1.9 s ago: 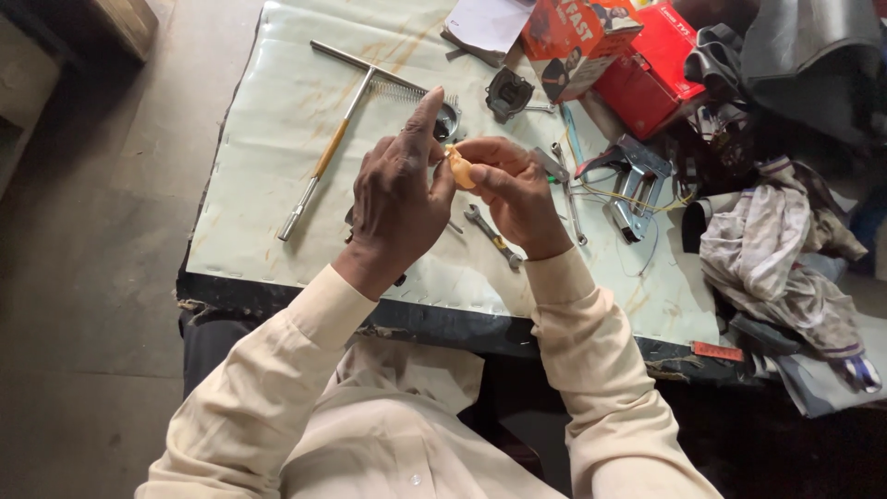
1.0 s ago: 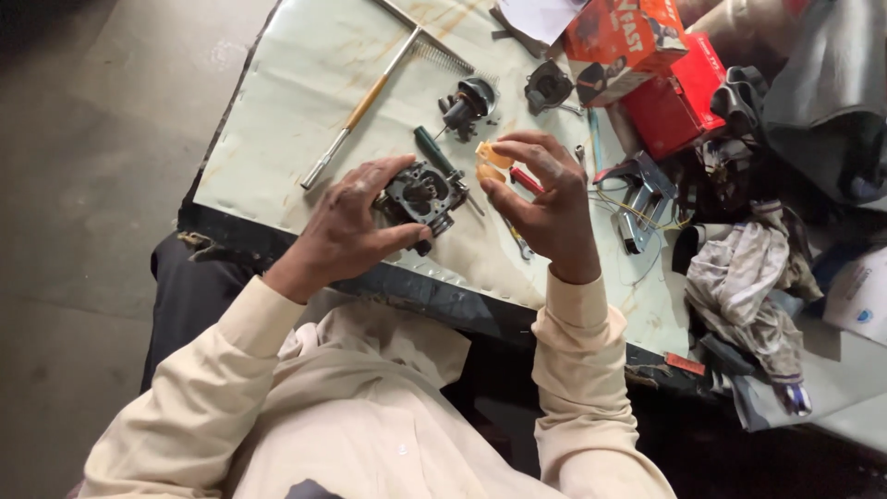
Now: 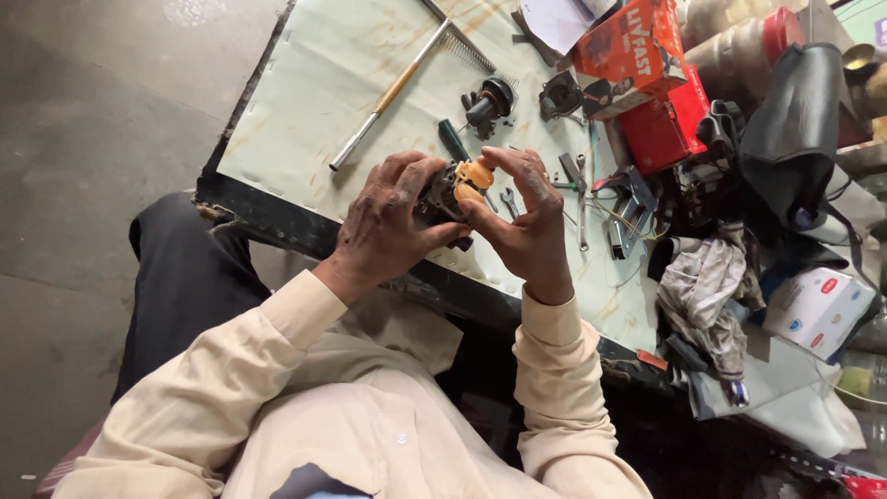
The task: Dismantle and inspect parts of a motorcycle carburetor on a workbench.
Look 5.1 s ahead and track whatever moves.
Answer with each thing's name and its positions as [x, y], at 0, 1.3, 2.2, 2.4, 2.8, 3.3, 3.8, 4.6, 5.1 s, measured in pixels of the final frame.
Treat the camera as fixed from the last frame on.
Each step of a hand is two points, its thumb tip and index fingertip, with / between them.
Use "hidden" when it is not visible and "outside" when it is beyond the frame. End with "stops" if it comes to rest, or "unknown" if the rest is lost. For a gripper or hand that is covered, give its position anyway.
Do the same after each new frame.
grey metal carburetor body: [445, 198] [454, 207] [459, 209] [460, 208] [462, 205] [458, 206] [462, 204] [496, 201] [516, 192]
orange plastic twin float: [473, 182] [465, 190] [469, 190] [470, 190] [472, 187] [470, 189] [471, 189] [502, 185] [523, 182]
left hand: [463, 235]/[439, 162] [458, 239]/[452, 167] [460, 234]/[452, 170] [461, 233]/[453, 170] [460, 231]/[453, 165] [459, 234]/[451, 163] [460, 227]/[448, 165] [466, 242]/[456, 159] [451, 234]/[457, 149]
right hand: [462, 206]/[485, 151] [456, 216]/[467, 160] [457, 215]/[469, 150] [456, 218]/[472, 151] [458, 217]/[475, 163] [459, 220]/[466, 175] [464, 219]/[483, 148] [570, 168]/[570, 154] [539, 154]/[537, 155]

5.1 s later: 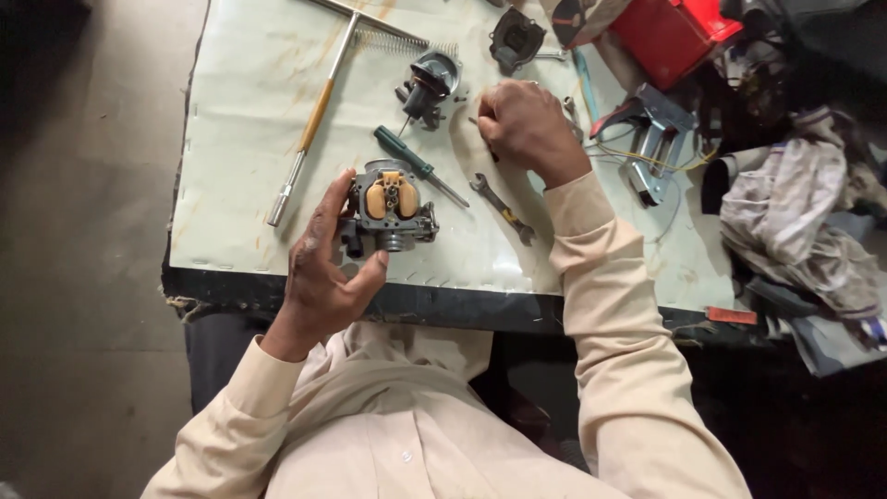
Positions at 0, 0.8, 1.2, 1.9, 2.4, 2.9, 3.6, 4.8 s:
grey metal carburetor body: [389, 208] [395, 212] [388, 229] stops
small metal pivot pin: [473, 121] [462, 120] [455, 120] [400, 170] [391, 174] [386, 174] stops
left hand: [377, 256]/[344, 171] [377, 241]/[333, 173] [352, 184]/[346, 154] [388, 175]/[392, 180] [382, 172]/[385, 183] [377, 170]/[385, 180] [374, 171]/[375, 183] [374, 172]/[375, 184]
right hand: [484, 122]/[486, 123] [487, 123]/[487, 113] [462, 127]/[458, 121] [416, 167]/[410, 169] [407, 172]/[404, 174] [404, 172]/[399, 174] [399, 179]/[396, 182] [401, 192]/[395, 183]

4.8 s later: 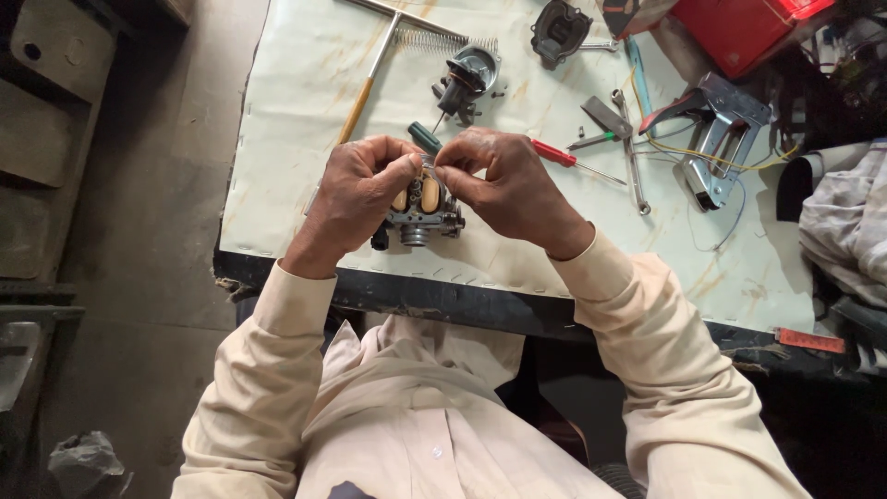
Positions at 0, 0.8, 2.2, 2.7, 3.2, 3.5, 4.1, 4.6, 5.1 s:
grey metal carburetor body: [417, 211] [417, 211] [417, 211] [417, 211] [397, 216] [397, 212] [408, 218] [416, 224] [414, 224]
orange plastic twin float: [414, 194] [414, 194] [414, 194] [414, 194] [396, 204] [396, 199] [406, 200] [414, 209] [412, 211]
left hand: [417, 158]/[420, 170] [418, 161]/[423, 170] [417, 163]/[426, 162] [415, 167]/[421, 175] [409, 250]/[387, 174] [413, 245]/[386, 179] [409, 237]/[393, 182] [395, 208]/[407, 185] [397, 211]/[409, 189]
right hand: [440, 177]/[436, 169] [442, 175]/[433, 164] [445, 178]/[445, 173] [437, 176]/[439, 174] [433, 192]/[419, 179] [436, 182]/[422, 174] [416, 231]/[411, 156] [418, 241]/[398, 157] [417, 244]/[397, 160]

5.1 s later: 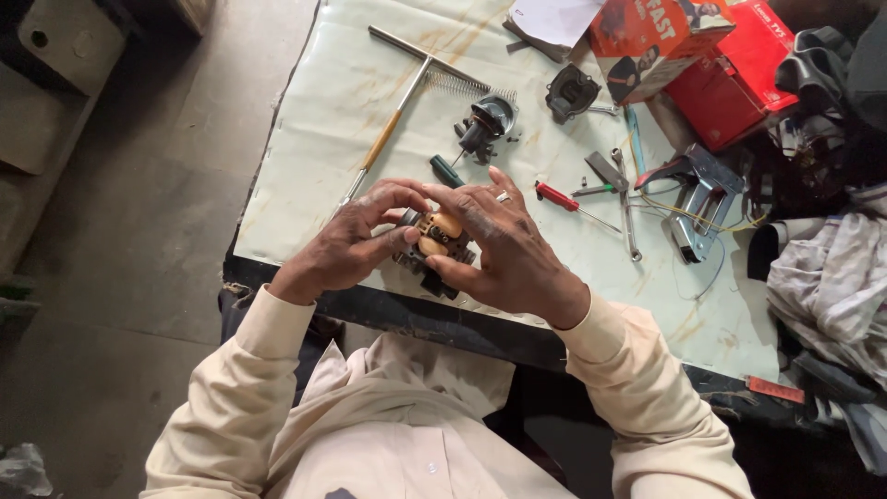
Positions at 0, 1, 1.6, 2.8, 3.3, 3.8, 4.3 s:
grey metal carburetor body: [438, 247] [433, 238] [431, 237] [424, 211] [449, 169] [469, 129] [468, 134]
orange plastic twin float: [439, 234] [438, 225] [437, 225] [431, 199] [454, 207] [469, 189] [466, 193]
left hand: [416, 233]/[428, 214] [415, 234]/[423, 210] [428, 289]/[402, 181] [425, 256]/[381, 182] [425, 252]/[407, 136] [484, 156]/[473, 71] [478, 162]/[470, 69]
right hand: [432, 266]/[427, 187] [438, 254]/[428, 184] [434, 257]/[430, 172] [465, 217]/[461, 196] [484, 206]/[486, 168] [493, 205]/[521, 116] [484, 204]/[514, 123]

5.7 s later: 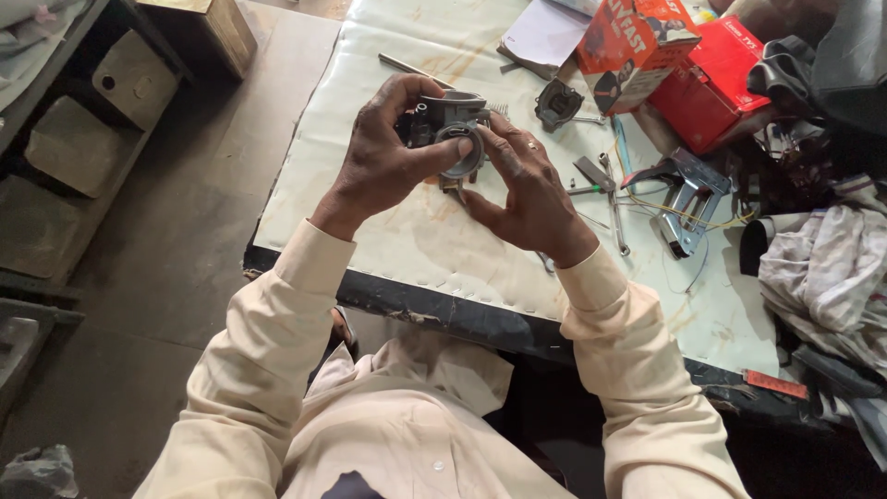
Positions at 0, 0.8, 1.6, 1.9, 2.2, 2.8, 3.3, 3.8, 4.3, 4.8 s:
grey metal carburetor body: [446, 137] [423, 154] [418, 171] [407, 149] [409, 148] [410, 151] [422, 188] [426, 198] stops
orange plastic twin float: [456, 180] [424, 145] [432, 172] [430, 189] stops
left hand: [461, 149]/[442, 95] [373, 126]/[438, 135] [377, 133]/[422, 148] [409, 144]/[385, 117] [417, 146]/[374, 97] [407, 144]/[378, 109] [389, 136]/[431, 164] [384, 158]/[420, 203] [402, 181]/[412, 195] [400, 178]/[406, 193]
right hand: [468, 195]/[477, 122] [451, 199]/[454, 163] [470, 183]/[471, 128] [456, 200]/[451, 145] [449, 201]/[450, 154] [454, 198]/[453, 163] [460, 196]/[455, 171] [460, 198]/[453, 188] [454, 195]/[448, 173] [467, 179]/[460, 172]

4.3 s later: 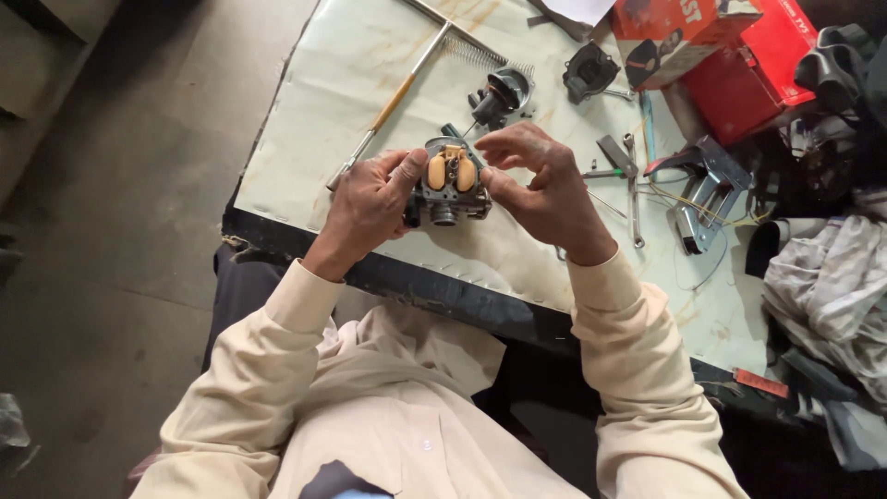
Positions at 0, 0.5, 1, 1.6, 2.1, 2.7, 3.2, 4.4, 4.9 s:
orange plastic twin float: [452, 171] [451, 165] [455, 163] [460, 160] [460, 181] stops
dark metal float bowl cover: [590, 71] [590, 71] [590, 71] [590, 71] [590, 71] [587, 71] [586, 79] [596, 85] [595, 192]
left hand: [423, 152]/[428, 164] [423, 149]/[421, 161] [436, 172]/[418, 158] [433, 178]/[423, 152] [422, 213]/[420, 164] [403, 168]/[410, 161] [401, 171]/[406, 165] [404, 173]/[411, 167] [408, 177]/[414, 174]
right hand: [483, 174]/[478, 146] [498, 155]/[489, 145] [600, 85]/[592, 93] [601, 95]/[599, 97] [695, 79]/[695, 80] [594, 80]/[612, 62] [583, 102]/[602, 73] [648, 71]/[609, 64] [672, 163]/[595, 133]

